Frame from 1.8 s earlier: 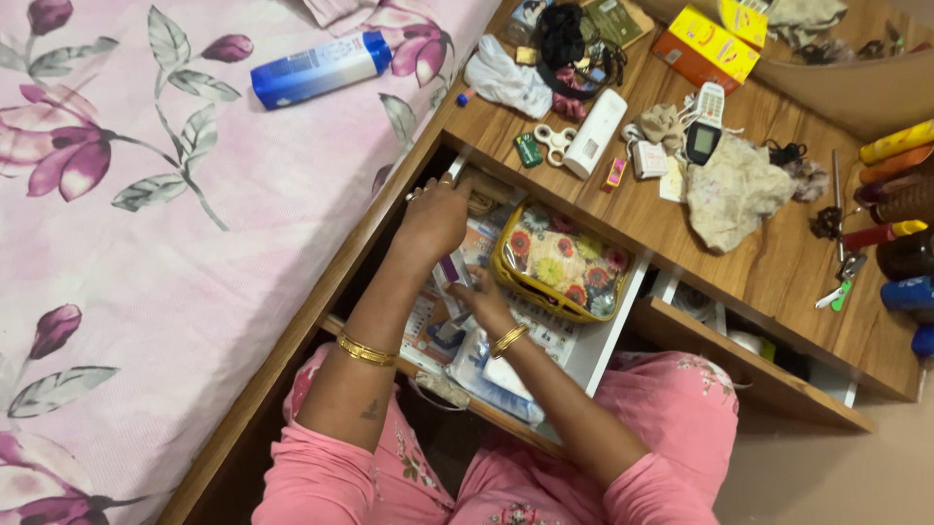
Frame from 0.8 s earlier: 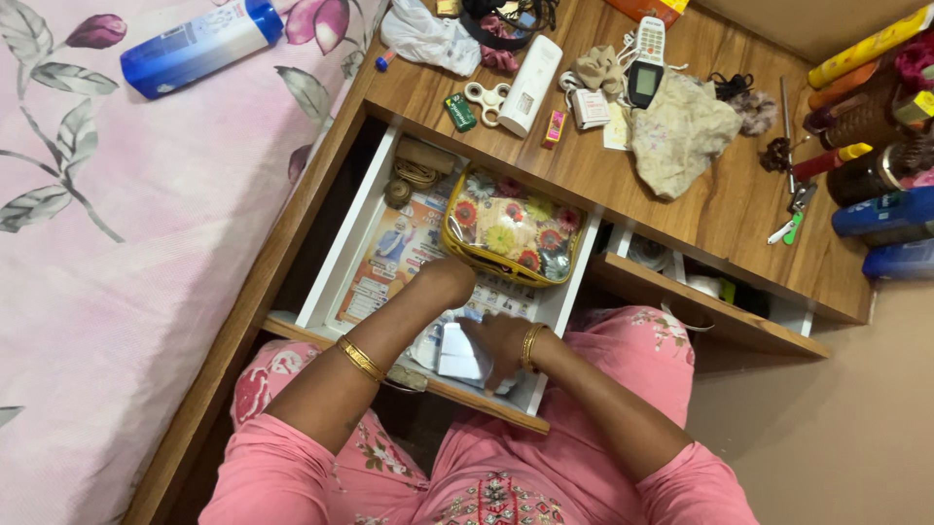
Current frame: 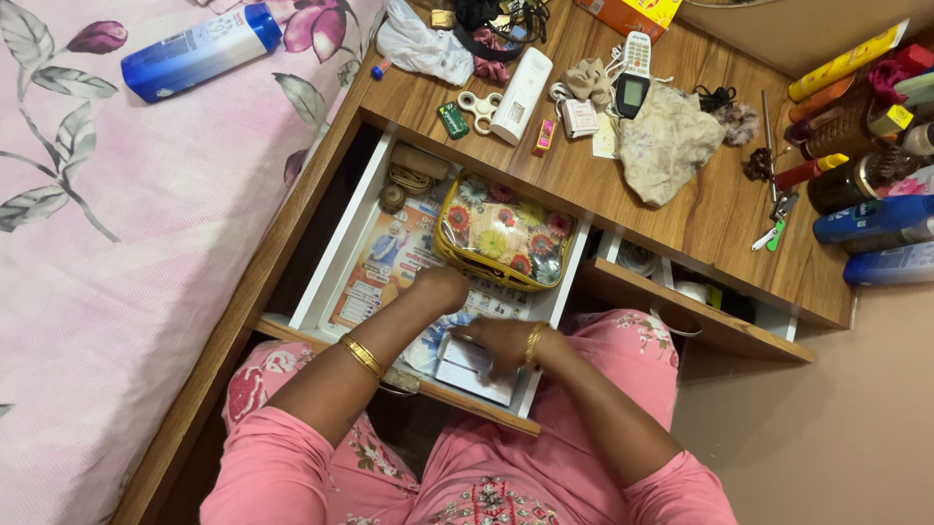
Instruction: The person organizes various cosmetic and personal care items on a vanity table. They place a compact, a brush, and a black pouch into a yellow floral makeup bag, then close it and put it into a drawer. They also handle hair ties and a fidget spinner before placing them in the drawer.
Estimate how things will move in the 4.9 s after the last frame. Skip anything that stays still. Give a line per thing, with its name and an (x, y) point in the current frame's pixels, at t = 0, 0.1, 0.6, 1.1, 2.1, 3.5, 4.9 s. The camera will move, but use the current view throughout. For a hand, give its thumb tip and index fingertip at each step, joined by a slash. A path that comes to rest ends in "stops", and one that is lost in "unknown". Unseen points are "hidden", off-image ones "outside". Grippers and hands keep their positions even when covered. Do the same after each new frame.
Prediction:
white cloth: (423, 45) (423, 45) (423, 45) (423, 45) (423, 45) (375, 317) (382, 324)
white remote control: (521, 95) (521, 95) (521, 95) (521, 95) (521, 95) (521, 95) (530, 68)
left hand: (446, 300)/(447, 299) (451, 300)/(451, 298) (447, 281)/(448, 278) (433, 229)/(435, 227) (380, 187)/(378, 170) (360, 166)/(359, 154) (378, 178)/(377, 161)
right hand: (492, 383)/(451, 331) (493, 359)/(467, 305) (476, 334)/(465, 297) (485, 164)/(484, 138) (450, 76)/(454, 41) (366, 333)/(369, 302) (519, 97)/(555, 70)

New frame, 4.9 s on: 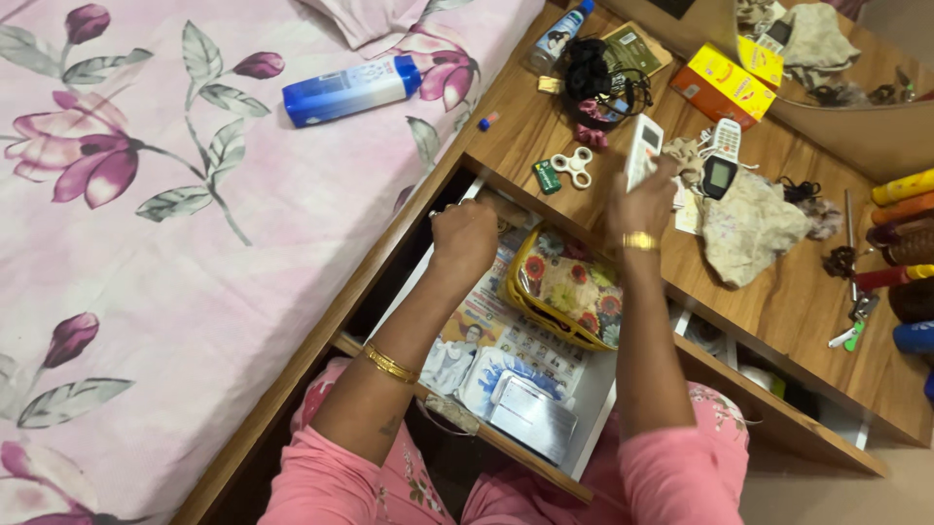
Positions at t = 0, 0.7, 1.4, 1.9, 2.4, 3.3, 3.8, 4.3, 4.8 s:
white remote control: (642, 155) (447, 298) hidden hidden hidden hidden hidden hidden hidden
pink floral pillow: (368, 17) (368, 17) (368, 17) (368, 17) (368, 17) (368, 17) outside outside outside
left hand: (478, 230)/(479, 215) (460, 221)/(461, 208) (465, 225)/(466, 210) (475, 225)/(467, 207) (457, 216)/(457, 202) (436, 190)/(430, 160) (439, 190)/(430, 162) (440, 186)/(432, 156) (442, 176)/(437, 161)
right hand: (622, 176)/(661, 157) (417, 296)/(457, 278) (428, 300)/(443, 287) (488, 233)/(495, 209) (455, 103)/(452, 78) outside (386, 20)/outside outside outside

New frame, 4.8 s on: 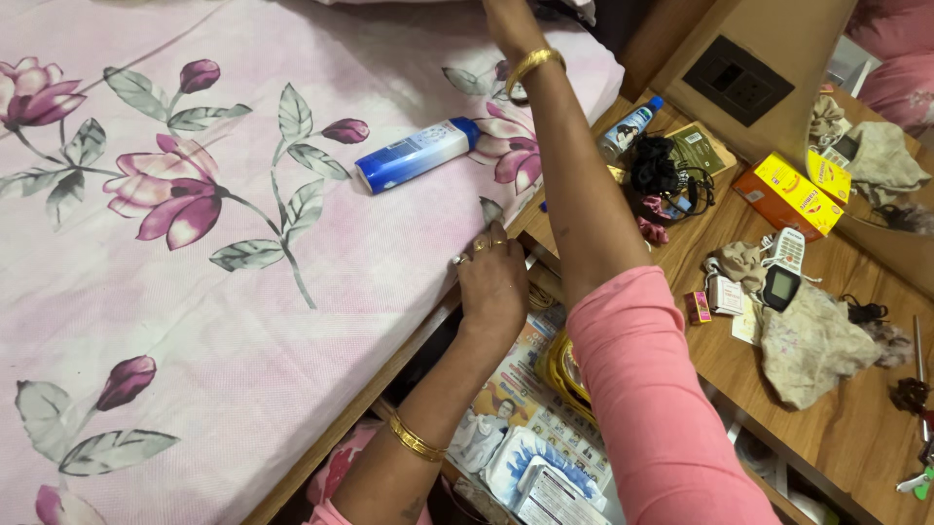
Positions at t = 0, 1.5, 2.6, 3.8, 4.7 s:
white remote with black display end: (784, 270) (784, 270) (885, 260) (483, 380) (473, 387)
pink floral pillow: (423, 3) (450, 125) stops
left hand: (513, 267)/(509, 251) (560, 343)/(587, 310) (548, 319)/(565, 287) (518, 304)/(535, 273) (523, 305)/(537, 284)
right hand: outside (743, 315)/(764, 290) (885, 253)/(905, 251) (477, 412)/(460, 385) (479, 366)/(481, 374)

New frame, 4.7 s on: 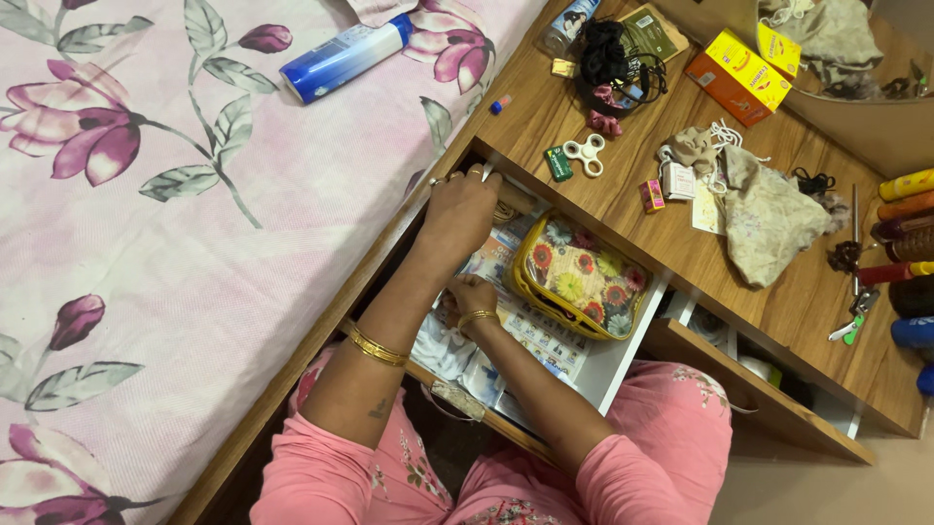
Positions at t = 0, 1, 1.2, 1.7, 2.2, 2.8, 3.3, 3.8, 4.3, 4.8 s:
white remote with black display end: (442, 296) (455, 286) (451, 286) (451, 289) (449, 290) (451, 301) (435, 351) stops
left hand: (478, 201)/(491, 180) (479, 208)/(490, 189) (479, 210)/(490, 191) (477, 208)/(488, 191) (477, 209)/(487, 194) (479, 209)/(487, 195) (479, 209)/(487, 194) (480, 212)/(489, 198) stops
right hand: (446, 275)/(449, 282) (450, 267)/(454, 262) (451, 269)/(463, 263) (463, 281)/(469, 268) (449, 266)/(453, 272) (454, 281)/(457, 282) (438, 362)/(433, 330) (437, 368)/(432, 329) (438, 375)/(434, 331) (440, 377)/(442, 338)

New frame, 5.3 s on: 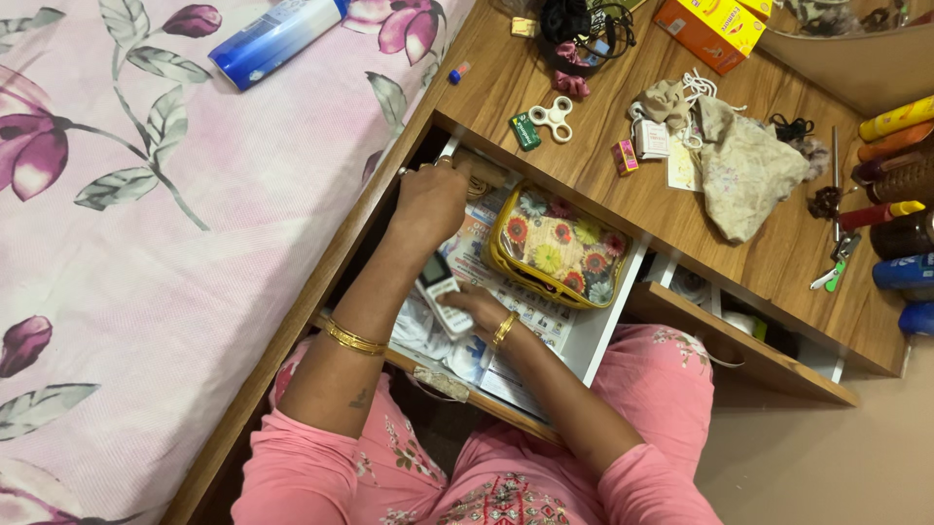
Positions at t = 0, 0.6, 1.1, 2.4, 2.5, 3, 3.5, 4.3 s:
white remote with black display end: (442, 293) (436, 279) (430, 266) stops
white fidget spinner: (553, 118) (553, 118) (553, 118) (482, 226) (455, 265) (452, 288) (453, 284) (479, 280)
left hand: (447, 193)/(460, 172) (450, 190)/(461, 170) (453, 206)/(460, 170) (459, 206)/(457, 177) (454, 200)/(457, 176) (450, 192)/(457, 176) (451, 197)/(460, 177) (458, 255)/(456, 244)
right hand: (441, 298)/(435, 293) (411, 253)/(411, 254) (451, 233)/(463, 213) (482, 230)/(484, 203) (464, 267)/(459, 251) (452, 316)/(450, 295) (453, 295)/(452, 280) (470, 281)/(475, 270)

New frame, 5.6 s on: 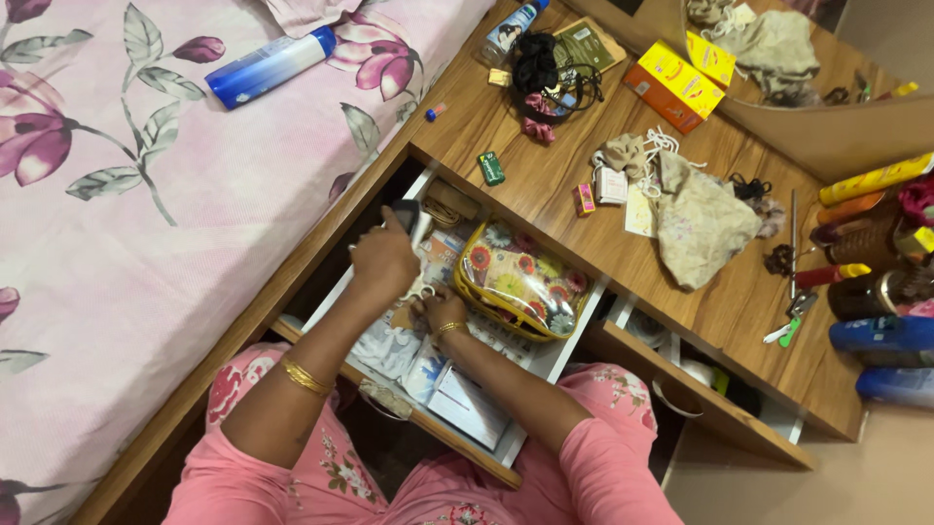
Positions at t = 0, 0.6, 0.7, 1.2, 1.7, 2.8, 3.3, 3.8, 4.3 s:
white remote control: (420, 230) (414, 210) (421, 206) (482, 223) (556, 170) (568, 184) stops
white remote with black display end: (401, 226) (397, 199) (402, 195) (500, 208) (576, 151) (587, 162) stops
white fidget spinner: (422, 290) (410, 270) (419, 265) (403, 248) stops
bunch of black headbands and hair ties: (544, 73) (544, 73) (544, 73) (544, 73) (544, 73) (629, 26) (641, 39) (486, 190) (474, 189)
left hand: (409, 261)/(378, 208) (411, 238)/(371, 178) (416, 238)/(380, 176) (484, 256)/(468, 184) (463, 244)/(468, 184) (455, 240)/(463, 188) (456, 236)/(463, 187) (464, 172)/(468, 162) (458, 186)/(459, 168)
right hand: (425, 292)/(425, 287) (404, 271)/(416, 265) (418, 258)/(417, 259) (509, 196)/(492, 199) (579, 137)/(619, 136) (666, 40)/(668, 25) (667, 50)/(671, 36) (490, 227)/(479, 210) (464, 230)/(475, 210)

